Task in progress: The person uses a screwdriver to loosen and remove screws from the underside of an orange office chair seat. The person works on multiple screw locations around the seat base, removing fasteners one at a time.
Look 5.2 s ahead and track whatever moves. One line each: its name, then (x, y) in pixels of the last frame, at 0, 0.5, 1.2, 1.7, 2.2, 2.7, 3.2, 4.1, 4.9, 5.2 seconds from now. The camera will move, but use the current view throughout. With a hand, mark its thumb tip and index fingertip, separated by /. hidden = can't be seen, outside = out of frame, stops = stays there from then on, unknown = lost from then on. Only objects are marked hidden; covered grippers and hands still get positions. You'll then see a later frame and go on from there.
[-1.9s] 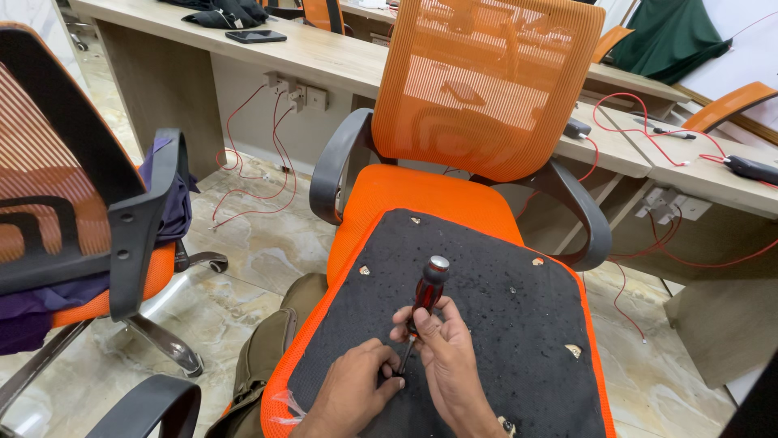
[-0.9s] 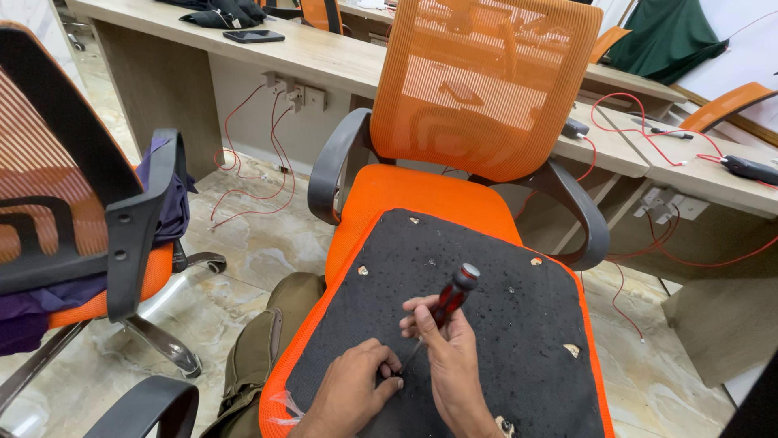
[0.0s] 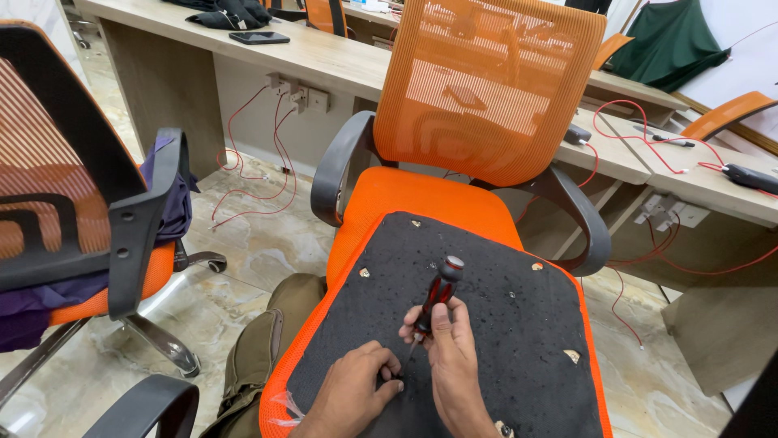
red and black screwdriver: (435, 299) (430, 298) (423, 295) (428, 293) (431, 297) (436, 302) (436, 299) (455, 306) (458, 310) (448, 301)
right hand: (440, 304)/(426, 301) (436, 306)/(422, 305) (414, 313)/(421, 301) (437, 304)/(420, 296) (449, 298)/(422, 303) (408, 317)/(413, 300) (426, 318)/(420, 285) (436, 322)/(437, 296) (427, 316)/(439, 301) (445, 311)/(434, 292)

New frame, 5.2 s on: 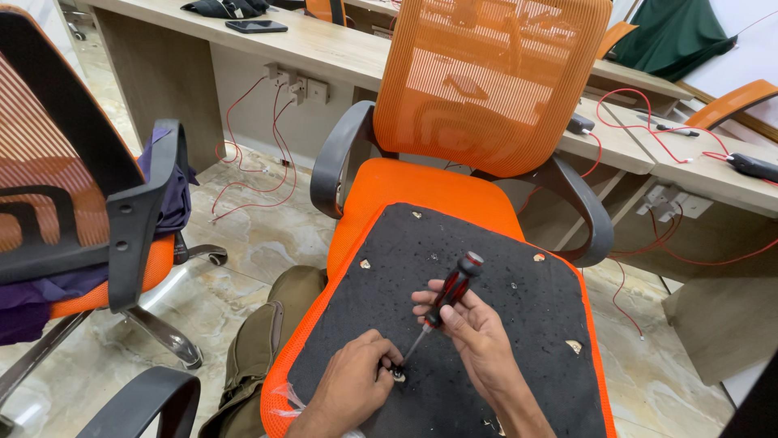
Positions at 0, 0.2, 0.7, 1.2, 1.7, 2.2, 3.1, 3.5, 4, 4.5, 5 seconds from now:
right hand: (444, 307)/(432, 288) (427, 312)/(438, 299) (433, 313)/(435, 295) (430, 321)/(433, 295) (430, 318)/(430, 292) (430, 321)/(431, 293) (437, 321)/(430, 288) (435, 326)/(433, 291) (436, 324)/(431, 286) (433, 326)/(429, 289) (441, 327)/(435, 287)

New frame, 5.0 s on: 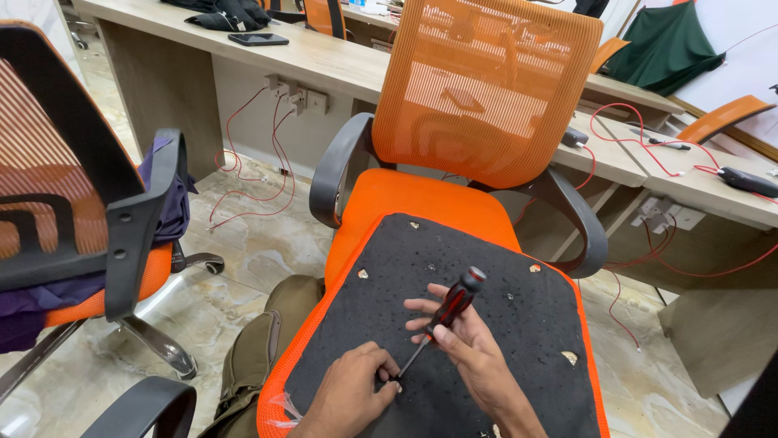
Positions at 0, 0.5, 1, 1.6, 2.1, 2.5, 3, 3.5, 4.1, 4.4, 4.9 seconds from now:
red and black screwdriver: (449, 310) (443, 312) (451, 320) (429, 330) (437, 317) (429, 323) (439, 309) (478, 303) (586, 372) (595, 384) (578, 384)
left hand: (393, 388)/(391, 377) (393, 389)/(387, 379) (394, 386)/(387, 376) (397, 387)/(388, 378) (397, 387)/(390, 376) (399, 387)/(390, 379) (401, 384)/(387, 381) (408, 395)/(402, 369) outside/(490, 417) (501, 433)/(503, 421) (504, 432)/(503, 419)
right hand: (440, 332)/(434, 293) (428, 335)/(420, 303) (415, 341)/(419, 313) (406, 359)/(410, 331) (412, 341)/(414, 313) (418, 349)/(418, 326) (427, 335)/(421, 307) (461, 314)/(466, 291) (589, 355)/(586, 340) (590, 376)/(592, 358) (560, 380)/(568, 357)

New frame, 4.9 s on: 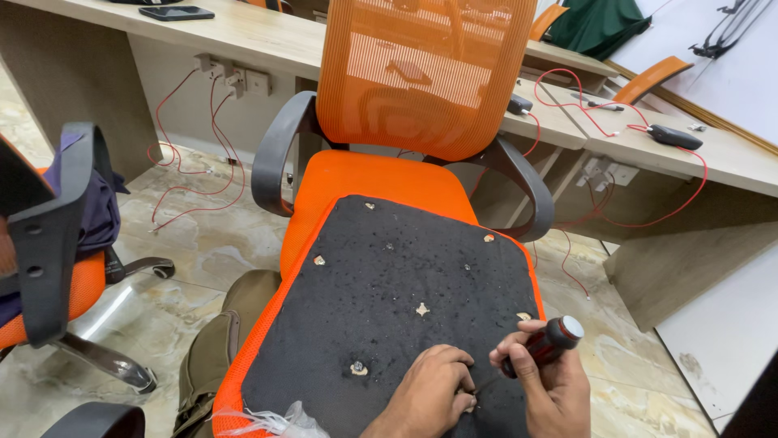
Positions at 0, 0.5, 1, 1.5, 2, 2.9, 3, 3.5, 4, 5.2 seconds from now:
red and black screwdriver: (534, 350) (521, 344) (525, 336) (530, 334) (510, 320) (546, 327) (543, 334) (536, 325) (516, 299) (491, 334)
orange seat cushion with black underside: (401, 318) (401, 318) (401, 318) (401, 318) (401, 318) (402, 312) (401, 311) (379, 294) (359, 259) (299, 275)
left hand: (470, 405)/(468, 393) (469, 404)/(468, 395) (479, 434)/(468, 389) (472, 417)/(471, 403) (473, 416)/(474, 387) (290, 312)/(244, 325) (295, 310)/(260, 336) (255, 322)/(220, 334) (226, 302)/(192, 312) (418, 402)/(411, 340)
right hand: (517, 349)/(523, 326) (498, 358)/(512, 331) (508, 358)/(515, 328) (509, 353)/(515, 326) (495, 339)/(496, 315) (531, 326)/(549, 353) (513, 342)/(545, 361) (499, 342)/(521, 349) (486, 310)/(499, 309) (475, 340)/(475, 327)

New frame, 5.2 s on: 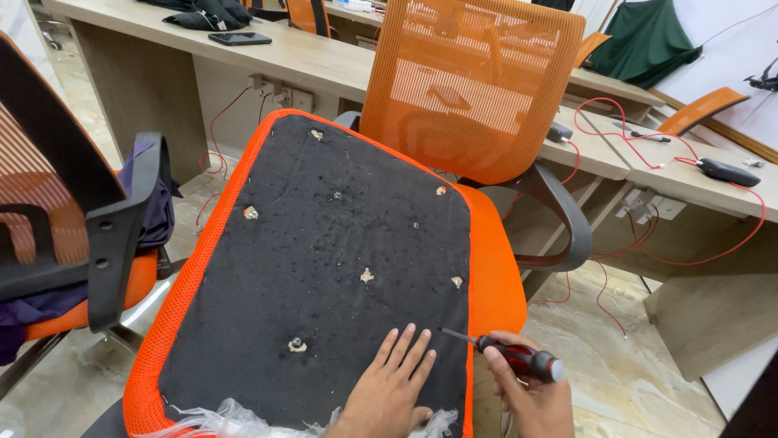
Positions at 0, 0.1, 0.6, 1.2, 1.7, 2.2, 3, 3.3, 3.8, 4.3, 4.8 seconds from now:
red and black screwdriver: (511, 355) (507, 362) (540, 367) (488, 376) (488, 376) (482, 375) (476, 345) (477, 343) (485, 345) (485, 348) (485, 352)
left hand: (432, 419)/(429, 355) (433, 408)/(432, 356) (412, 378)/(409, 335) (395, 370)/(396, 349) (398, 369)/(396, 358) stops
right hand: (494, 360)/(495, 347) (490, 359)/(492, 348) (537, 358)/(522, 360) (479, 374)/(479, 363) (477, 373)/(477, 363) (465, 373)/(469, 364) (456, 351)/(465, 329) (462, 358)/(472, 329) (473, 355)/(487, 327) (467, 359)/(479, 329) (460, 361)/(475, 330)

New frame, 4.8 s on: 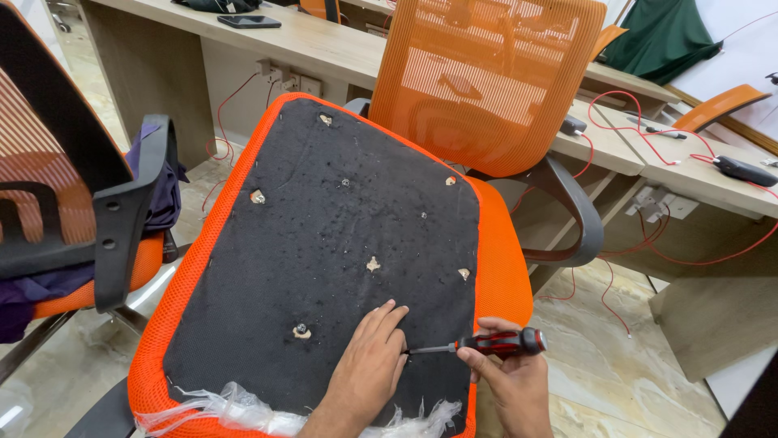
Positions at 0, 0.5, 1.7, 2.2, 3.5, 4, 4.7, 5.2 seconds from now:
right hand: (465, 352)/(481, 322) (465, 347)/(478, 325) (466, 347)/(475, 327) (468, 347)/(476, 321) (476, 347)/(490, 319) (477, 352)/(489, 319) (479, 334)/(479, 337) (484, 336)/(481, 331)

